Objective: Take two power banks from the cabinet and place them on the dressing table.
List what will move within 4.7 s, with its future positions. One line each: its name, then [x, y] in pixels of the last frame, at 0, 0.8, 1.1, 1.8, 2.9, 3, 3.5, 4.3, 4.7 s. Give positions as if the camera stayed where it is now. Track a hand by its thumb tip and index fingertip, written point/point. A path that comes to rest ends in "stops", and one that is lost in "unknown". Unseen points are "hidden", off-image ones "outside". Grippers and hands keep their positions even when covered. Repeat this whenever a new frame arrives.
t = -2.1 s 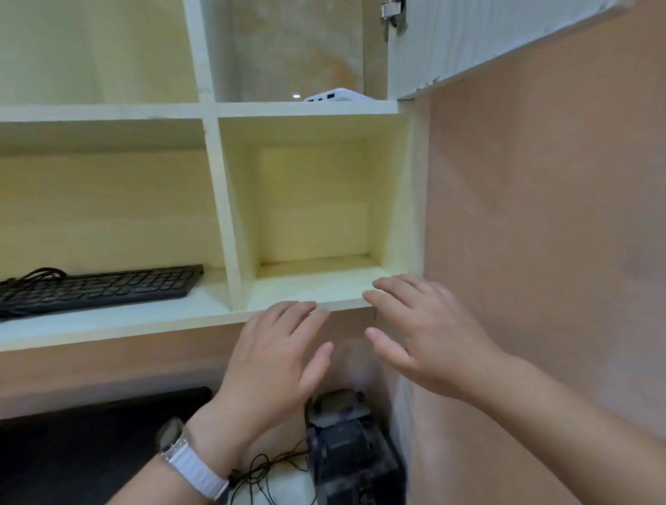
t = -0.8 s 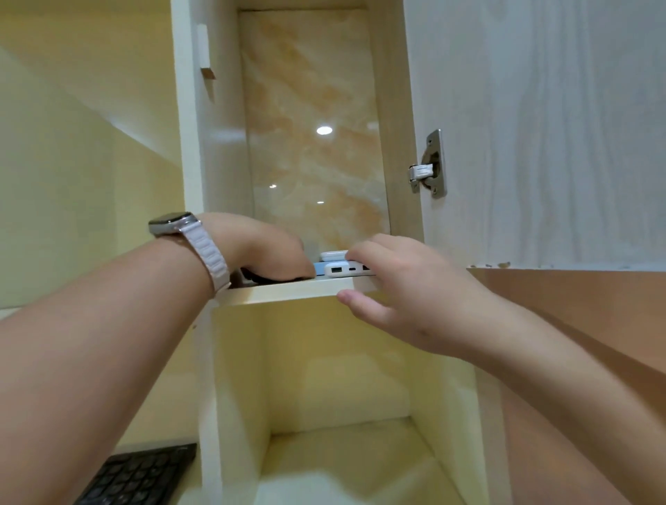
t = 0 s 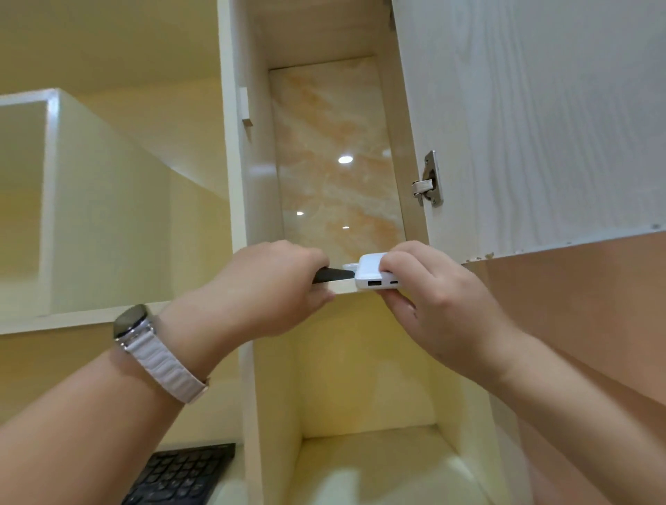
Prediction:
black power bank: [325, 275] [279, 299] [305, 391] outside hidden hidden hidden hidden hidden
white power bank: [379, 271] [459, 304] [461, 427] outside hidden hidden hidden hidden hidden
left hand: [335, 284]/[315, 281] [263, 338]/[249, 327] [305, 419]/[291, 413] outside unknown
right hand: [389, 276]/[389, 270] [462, 331]/[476, 321] [465, 436]/[478, 409] outside unknown

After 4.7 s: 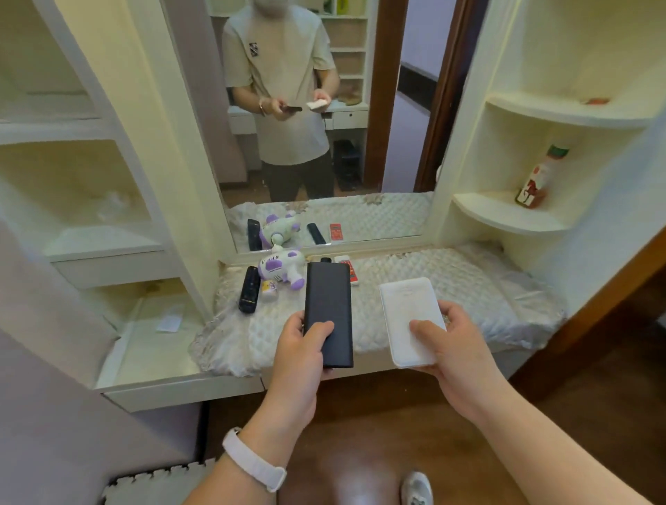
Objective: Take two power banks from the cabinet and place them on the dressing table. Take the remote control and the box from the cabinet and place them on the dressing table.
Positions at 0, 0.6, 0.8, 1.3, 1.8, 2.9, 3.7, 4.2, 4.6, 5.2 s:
black power bank: [329, 313] [404, 250] [404, 249] [375, 250] [369, 264] [370, 271] [370, 271] hidden hidden hidden
white power bank: [413, 322] [460, 245] [456, 244] [423, 244] [398, 256] [392, 264] [392, 264] hidden hidden hidden
left hand: [328, 318]/[324, 307] [407, 256]/[403, 250] [406, 253]/[404, 248] [378, 252]/[373, 249] [371, 265]/[365, 264] [377, 262]/[366, 256] [370, 358]/[342, 358] outside unknown
right hand: [412, 323]/[420, 301] [462, 247]/[463, 235] [458, 245]/[459, 234] [424, 246]/[426, 238] [399, 257]/[401, 251] [401, 245]/[393, 244] [376, 319]/[352, 317] outside outside unknown

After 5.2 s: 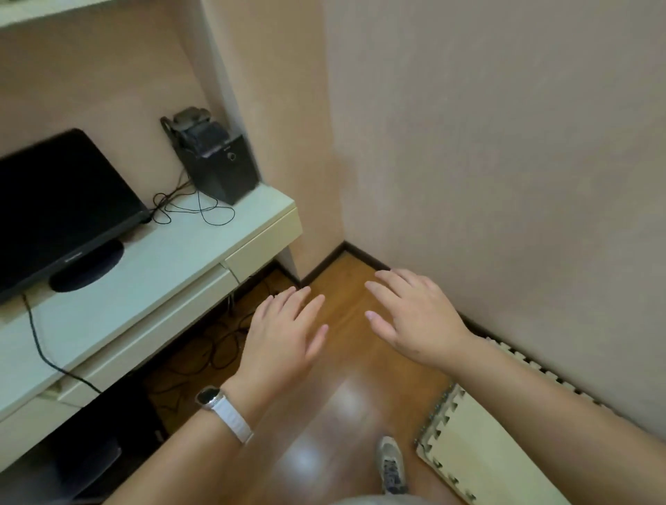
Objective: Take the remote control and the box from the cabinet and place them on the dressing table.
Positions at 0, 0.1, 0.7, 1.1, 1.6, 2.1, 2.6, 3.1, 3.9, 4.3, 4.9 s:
left hand: [321, 327]/[315, 301] [318, 296]/[311, 275] [270, 202]/[264, 189] [229, 151]/[227, 140] [186, 83]/[181, 74] outside outside outside outside outside outside
right hand: [371, 313]/[375, 288] [367, 279]/[369, 258] [307, 186]/[310, 175] [263, 137]/[269, 129] [215, 64]/[222, 57] outside outside outside outside outside outside

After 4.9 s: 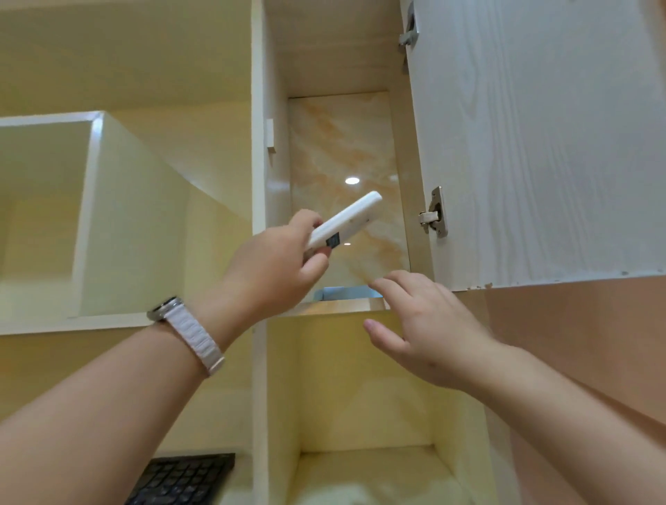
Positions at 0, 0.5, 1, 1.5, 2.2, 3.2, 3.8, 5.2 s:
white remote control: [339, 225] [277, 277] [257, 286] [300, 367] outside hidden hidden hidden
light blue box: [349, 294] [338, 294] [341, 267] [420, 355] outside hidden hidden hidden
left hand: [324, 246]/[319, 233] [275, 306]/[278, 298] [263, 315]/[264, 313] [311, 386]/[312, 384] outside unknown
right hand: [364, 317]/[366, 280] [319, 304]/[341, 290] [351, 277]/[360, 270] [411, 338]/[411, 337] outside unknown

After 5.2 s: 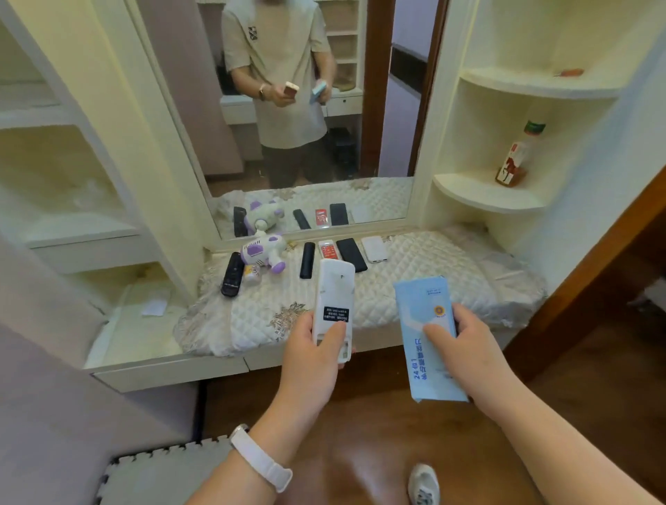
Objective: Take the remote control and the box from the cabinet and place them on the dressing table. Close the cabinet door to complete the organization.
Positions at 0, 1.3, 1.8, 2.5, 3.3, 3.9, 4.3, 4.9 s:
white remote control: [334, 310] [397, 243] [399, 247] [396, 256] [394, 249] [394, 249] hidden hidden
light blue box: [432, 338] [440, 269] [432, 276] [418, 277] [413, 264] [413, 264] hidden hidden
left hand: [340, 320]/[341, 308] [406, 234]/[408, 230] [402, 236]/[404, 234] [411, 249]/[400, 244] [392, 253]/[377, 250] [315, 380]/[287, 374] outside unknown
right hand: [427, 325]/[425, 321] [439, 229]/[440, 228] [425, 235]/[428, 236] [428, 241]/[428, 238] [404, 237]/[393, 235] [333, 344]/[311, 336] outside unknown

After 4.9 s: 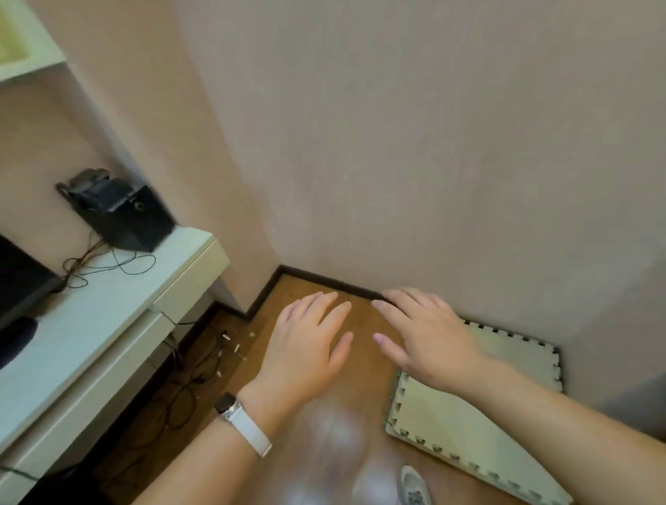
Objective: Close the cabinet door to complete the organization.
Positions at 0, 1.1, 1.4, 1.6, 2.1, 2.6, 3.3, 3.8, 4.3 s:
left hand: [346, 335]/[344, 307] [181, 218]/[177, 206] [144, 192]/[140, 180] [123, 175]/[119, 163] [94, 125]/[82, 115] [31, 37]/[13, 26] outside outside outside
right hand: [377, 335]/[380, 308] [210, 204]/[213, 192] [159, 172]/[165, 163] [139, 154]/[145, 147] [115, 97]/[114, 92] outside outside outside outside

